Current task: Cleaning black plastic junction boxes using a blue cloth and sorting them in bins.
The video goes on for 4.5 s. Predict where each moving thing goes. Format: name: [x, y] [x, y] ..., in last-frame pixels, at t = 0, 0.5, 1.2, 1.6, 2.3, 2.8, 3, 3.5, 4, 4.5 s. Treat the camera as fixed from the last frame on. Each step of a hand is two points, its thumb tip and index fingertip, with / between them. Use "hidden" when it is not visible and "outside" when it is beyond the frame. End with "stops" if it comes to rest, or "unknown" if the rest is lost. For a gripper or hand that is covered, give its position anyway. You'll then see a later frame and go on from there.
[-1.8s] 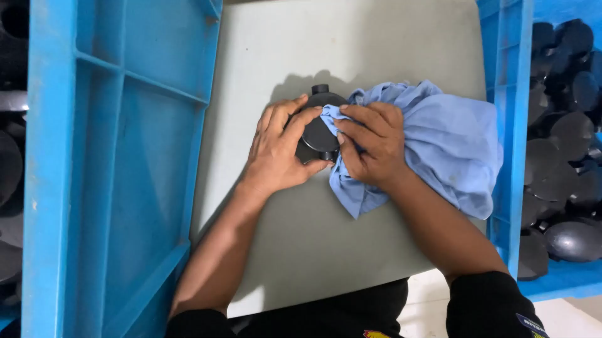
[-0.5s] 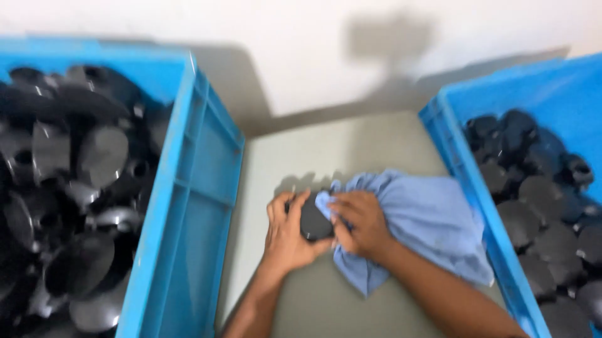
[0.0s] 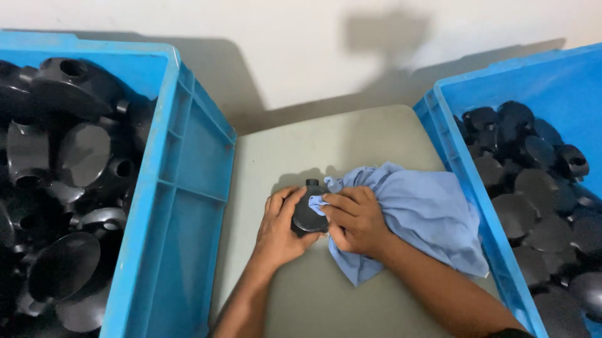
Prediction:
light blue cloth: [409, 218] [405, 217] [403, 218] [403, 217] [395, 216] stops
left hand: [318, 234]/[306, 189] [316, 240]/[300, 193] [320, 235]/[298, 197] [316, 237]/[299, 189] [317, 244]/[300, 184] [320, 241]/[301, 182] [323, 246]/[304, 186] [322, 252]/[305, 186] [321, 243]/[305, 184] [319, 249]/[312, 192]
right hand: [329, 215]/[323, 213] [327, 217]/[324, 214] [321, 227]/[315, 222] [329, 203]/[324, 197] [314, 231]/[308, 201] [312, 231]/[315, 191] [325, 215]/[330, 191] [309, 254]/[305, 222] [309, 235]/[313, 194] [320, 244]/[321, 237]

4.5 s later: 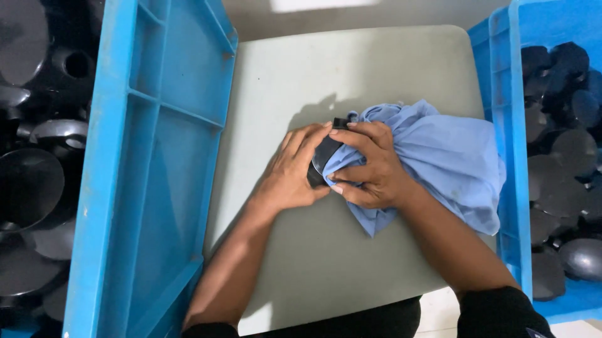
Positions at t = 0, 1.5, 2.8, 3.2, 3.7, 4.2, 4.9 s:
black round junction box: [331, 155] [336, 152] [335, 146] [333, 146] [330, 141] [328, 143] [323, 141]
left hand: [327, 191]/[330, 127] [331, 187]/[334, 133] [332, 178]/[332, 129] [336, 174]/[333, 130] [330, 171]/[321, 132] [291, 142]/[309, 142] [315, 163]/[297, 119]
right hand: [333, 188]/[333, 180] [349, 158]/[364, 161] [347, 167]/[335, 163] [349, 148]/[343, 140] [374, 140]/[364, 140] [330, 174]/[356, 128] [334, 181]/[358, 135]

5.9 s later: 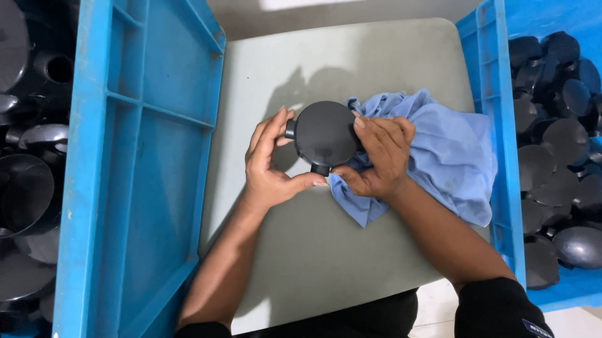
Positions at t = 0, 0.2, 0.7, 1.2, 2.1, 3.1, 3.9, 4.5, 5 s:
black round junction box: [325, 135] [327, 134] [327, 133] [355, 143] outside outside outside hidden hidden
left hand: [325, 181]/[281, 110] [329, 180]/[283, 114] [327, 174]/[283, 114] [331, 180]/[289, 118] [559, 262]/outside [580, 257]/[595, 226] outside/[477, 318] outside outside
right hand: [330, 175]/[355, 120] [331, 175]/[355, 120] [329, 172]/[355, 119] [339, 177]/[362, 134] [580, 270]/outside [592, 261]/outside outside/[529, 331] outside outside

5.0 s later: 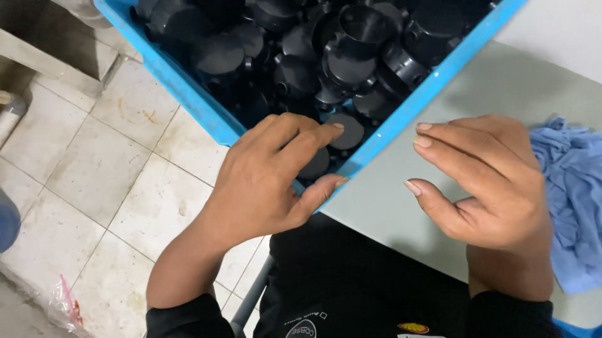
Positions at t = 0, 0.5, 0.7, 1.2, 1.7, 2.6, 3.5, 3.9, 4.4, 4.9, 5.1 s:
black round junction box: hidden hidden hidden hidden hidden hidden [314, 113] [333, 110] [335, 141] [327, 161] [322, 164]
left hand: [344, 176]/[335, 130] [294, 148]/[306, 120] [298, 154]/[307, 123] [280, 147]/[305, 137] [270, 154]/[291, 150] [301, 169]/[310, 143] [308, 111]/[314, 105] [302, 138]/[328, 106] [308, 148]/[332, 117] [309, 166]/[354, 141] [319, 161]/[330, 143]
right hand: [408, 181]/[421, 147] [351, 120]/[349, 103] [357, 127]/[350, 107] [382, 162]/[355, 130] [363, 141]/[331, 100] [353, 142]/[329, 103] [339, 149]/[326, 77] [350, 129]/[350, 107] [364, 138]/[340, 112] [372, 145]/[368, 144] [368, 145]/[353, 136]

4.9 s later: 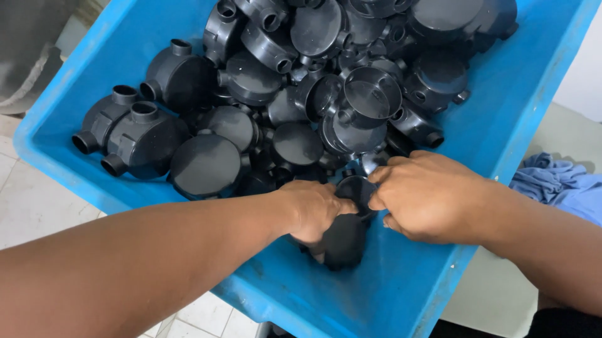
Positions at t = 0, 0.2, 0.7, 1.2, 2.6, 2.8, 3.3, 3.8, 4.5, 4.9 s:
light blue cloth: [564, 186] [564, 186] [564, 186] [564, 186] [564, 186] [564, 186] outside outside outside outside
black round junction box: [339, 239] [335, 243] [328, 192] [403, 237] [551, 205] [532, 171] [515, 179] [513, 182] [510, 190] [512, 188]
left hand: [322, 252]/[363, 208] [332, 244]/[337, 214] [304, 206]/[311, 176] [386, 296]/[399, 211] [529, 237]/[566, 172] [514, 197]/[544, 143] [508, 202]/[522, 156] [497, 206]/[526, 159] [486, 215]/[521, 170] [494, 218]/[528, 165]
right hand: [390, 224]/[381, 217] [385, 224]/[364, 207] [360, 227]/[364, 170] [430, 246]/[418, 198] [593, 221]/[594, 200] [564, 202]/[570, 175] [593, 201]/outside [560, 195]/[556, 179] [548, 190]/[553, 175] [536, 201]/[531, 188]

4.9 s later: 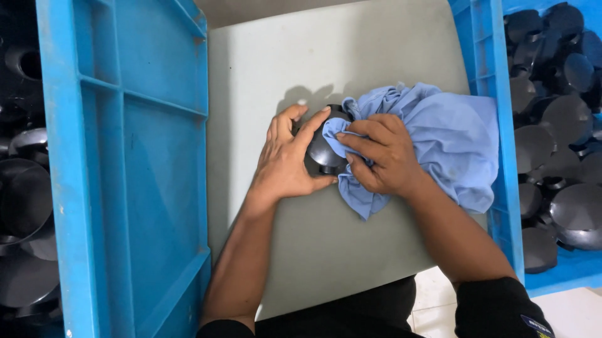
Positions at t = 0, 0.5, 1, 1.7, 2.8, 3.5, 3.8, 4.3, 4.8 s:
light blue cloth: [423, 146] [427, 147] [438, 152] [430, 146] [425, 142] stops
right hand: [348, 153]/[338, 140] [346, 155]/[336, 146] [352, 150]/[344, 138] [344, 154]/[338, 147] [355, 139]/[348, 133] [351, 146]/[344, 137] [352, 144]/[343, 136] [348, 145]/[341, 135] [346, 158]/[341, 155]

